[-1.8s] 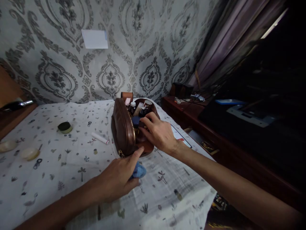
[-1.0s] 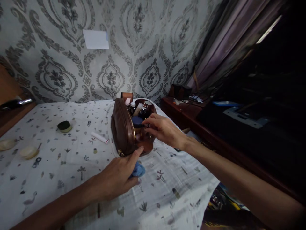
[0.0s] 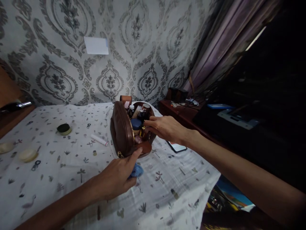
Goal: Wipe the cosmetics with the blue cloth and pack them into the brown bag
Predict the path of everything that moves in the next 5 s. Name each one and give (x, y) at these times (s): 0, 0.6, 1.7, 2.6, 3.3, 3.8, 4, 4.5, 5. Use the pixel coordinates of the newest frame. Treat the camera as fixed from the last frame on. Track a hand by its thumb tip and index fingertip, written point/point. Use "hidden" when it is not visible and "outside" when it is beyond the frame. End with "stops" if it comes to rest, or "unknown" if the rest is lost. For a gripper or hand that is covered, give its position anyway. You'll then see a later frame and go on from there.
blue cloth: (137, 171) (136, 170) (135, 171) (95, 159) (35, 145) (0, 140) (12, 143) (34, 135) (67, 129)
small cream jar with yellow lid: (5, 148) (5, 148) (5, 148) (5, 148) (5, 148) (27, 143) (35, 141) (51, 138) (76, 135)
small gold cosmetic bottle: (144, 132) (144, 131) (144, 131) (144, 124) stops
left hand: (132, 177)/(141, 151) (131, 176)/(140, 149) (131, 176)/(141, 149) (93, 164)/(101, 157) (36, 148)/(37, 142) (6, 141)/(5, 136) (20, 142)/(20, 140) (38, 134)/(35, 134) (72, 129)/(71, 130)
right hand: (149, 127)/(147, 127) (147, 127)/(143, 127) (146, 127)/(143, 124) (111, 173)/(108, 176) (92, 168)/(89, 170) (93, 169)/(88, 170) (94, 169)/(88, 171) (95, 168)/(89, 170) (96, 167)/(90, 169)

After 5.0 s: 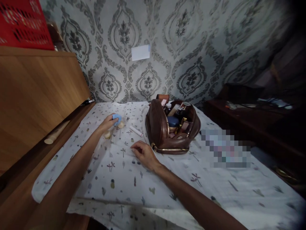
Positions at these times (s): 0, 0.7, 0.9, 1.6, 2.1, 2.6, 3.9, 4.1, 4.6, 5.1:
blue cloth: (117, 118) (124, 132) (125, 135) (130, 142) (125, 140) (127, 141) (126, 145) (126, 145) (126, 144) (125, 142)
small cream jar with yellow lid: (120, 125) (127, 142) (130, 143) (132, 143) (133, 143) (137, 141) (137, 138) (137, 140) (136, 139) (132, 142)
left hand: (120, 119)/(119, 120) (129, 132)/(126, 131) (130, 133)/(128, 133) (132, 141)/(129, 143) (129, 136)/(123, 142) (131, 138)/(128, 141) (132, 140)/(128, 141) (132, 140)/(127, 141) (132, 140)/(128, 139) (128, 135)/(125, 138)
right hand: (135, 150)/(131, 150) (129, 147)/(129, 142) (125, 148)/(129, 146) (128, 149)/(132, 146) (129, 149)/(131, 143) (130, 144)/(137, 140) (133, 142)/(138, 137) (131, 144)/(134, 133) (132, 140)/(134, 135) (133, 139)/(131, 138)

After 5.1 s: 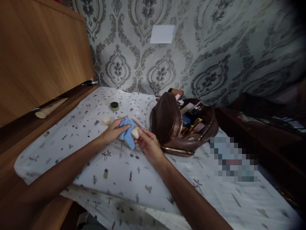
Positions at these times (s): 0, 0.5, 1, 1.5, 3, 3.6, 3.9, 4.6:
blue cloth: (127, 132) (129, 138) (129, 140) (127, 132) (167, 164) (160, 161) (130, 130) (107, 123)
small cream jar with yellow lid: (135, 133) (137, 129) (141, 127) (137, 131) hidden (188, 127) (188, 127) hidden
left hand: (132, 125)/(128, 127) (135, 130)/(131, 131) (135, 132)/(131, 135) (133, 124)/(127, 126) (165, 154)/(185, 141) (162, 150)/(176, 144) (133, 122)/(136, 118) (111, 120)/(109, 120)
right hand: (138, 130)/(134, 129) (141, 128)/(139, 126) (138, 130)/(144, 125) (133, 137)/(134, 130) (185, 128)/(179, 127) (191, 129)/(192, 139) (156, 158)/(157, 160) (123, 136)/(124, 135)

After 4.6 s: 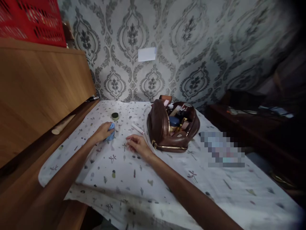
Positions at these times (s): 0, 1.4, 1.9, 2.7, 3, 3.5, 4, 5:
blue cloth: (111, 132) (125, 138) (125, 139) (125, 139) (126, 140) stops
left hand: (114, 129)/(112, 129) (130, 137)/(133, 132) (130, 141)/(134, 134) (130, 136)/(132, 132) (127, 131)/(133, 127) (131, 137)/(136, 131) (132, 138)/(135, 133) (132, 137)/(130, 134)
right hand: (125, 141)/(126, 140) (130, 143)/(132, 139) (129, 144)/(131, 140) (130, 141)/(133, 136) (132, 135)/(136, 135) (131, 141)/(133, 136) (136, 133)/(136, 133) (138, 130)/(135, 136)

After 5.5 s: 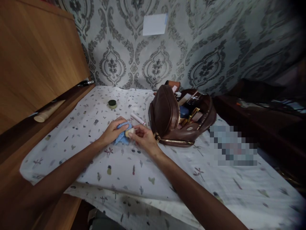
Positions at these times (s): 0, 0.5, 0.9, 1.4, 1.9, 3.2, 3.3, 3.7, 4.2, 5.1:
blue cloth: (123, 134) (126, 133) (124, 132) (123, 131) (122, 132) (123, 134) (123, 133) (126, 134) (129, 130) (159, 133)
small cream jar with yellow lid: (130, 132) (136, 127) (135, 126) (133, 128) (132, 128) (132, 127) (134, 126) (139, 125) (139, 121) (233, 94)
left hand: (130, 124)/(128, 129) (133, 130)/(133, 128) (129, 125)/(130, 121) (128, 124)/(130, 123) (128, 122)/(129, 121) (128, 121)/(128, 123) (128, 121)/(128, 124) (132, 127)/(133, 124) (137, 113)/(132, 114) (160, 139)/(184, 129)
right hand: (127, 133)/(131, 130) (138, 123)/(136, 126) (138, 122)/(135, 125) (132, 129)/(134, 124) (131, 130)/(132, 126) (132, 129)/(135, 124) (133, 128)/(136, 123) (134, 129)/(142, 124) (136, 128)/(144, 120) (228, 100)/(230, 91)

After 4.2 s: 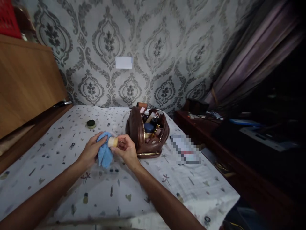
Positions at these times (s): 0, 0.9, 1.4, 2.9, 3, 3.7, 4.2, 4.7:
blue cloth: (105, 151) (131, 149) (143, 148) (142, 149) (143, 148) (111, 130) (93, 124) (106, 140)
small cream jar with yellow lid: (113, 142) (167, 119) (155, 112) (145, 117) (146, 117) (145, 119) stops
green jar with black lid: (91, 124) (91, 124) (91, 124) (91, 124) (91, 124) (91, 124) (100, 130) (111, 137)
left hand: (110, 135)/(108, 135) (132, 154)/(149, 143) (132, 150)/(151, 147) (129, 153)/(151, 147) (129, 152)/(152, 146) (111, 122)/(117, 118) (96, 124)/(93, 122) (112, 136)/(111, 133)
right hand: (109, 149)/(117, 140) (165, 123)/(167, 117) (154, 114)/(154, 111) (145, 119)/(146, 118) (145, 119)/(146, 118) (141, 116)/(140, 118) (105, 152)/(102, 153) (108, 149)/(111, 135)

